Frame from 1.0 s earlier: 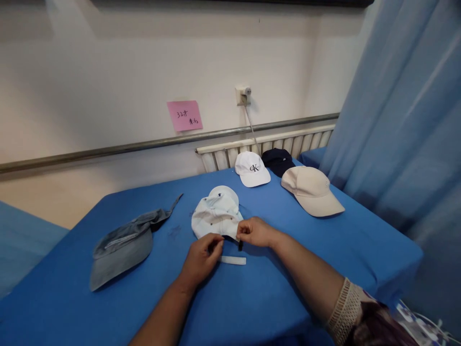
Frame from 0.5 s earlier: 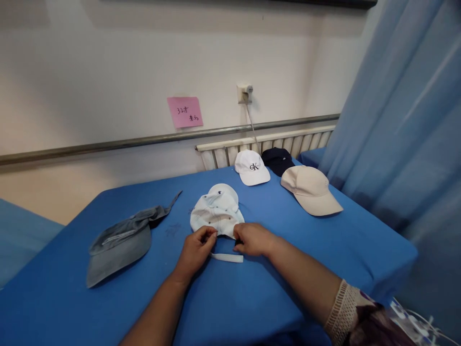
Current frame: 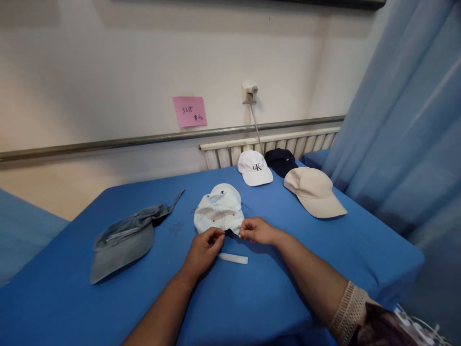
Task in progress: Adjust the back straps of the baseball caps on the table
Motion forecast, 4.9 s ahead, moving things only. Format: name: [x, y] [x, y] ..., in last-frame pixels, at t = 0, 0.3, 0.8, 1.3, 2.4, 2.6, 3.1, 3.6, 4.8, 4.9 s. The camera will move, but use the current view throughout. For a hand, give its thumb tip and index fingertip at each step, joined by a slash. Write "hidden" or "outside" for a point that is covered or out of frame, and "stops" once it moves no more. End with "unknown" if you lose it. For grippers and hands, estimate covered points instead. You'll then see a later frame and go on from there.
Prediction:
left hand: [225, 237]/[226, 236] [233, 241]/[234, 229] [230, 237]/[232, 231] [229, 236]/[228, 227] [239, 260]/[240, 260] [233, 244]/[232, 246] [229, 236]/[230, 238] [229, 236]/[229, 241] [230, 240]/[230, 248] [230, 240]/[231, 248]
right hand: [239, 235]/[243, 237] [234, 229]/[238, 231] [231, 233]/[233, 230] [235, 236]/[229, 232] [238, 234]/[235, 228] [238, 234]/[234, 230] [238, 236]/[234, 231] [239, 238]/[236, 234] [240, 243]/[236, 239] [239, 244]/[237, 240]

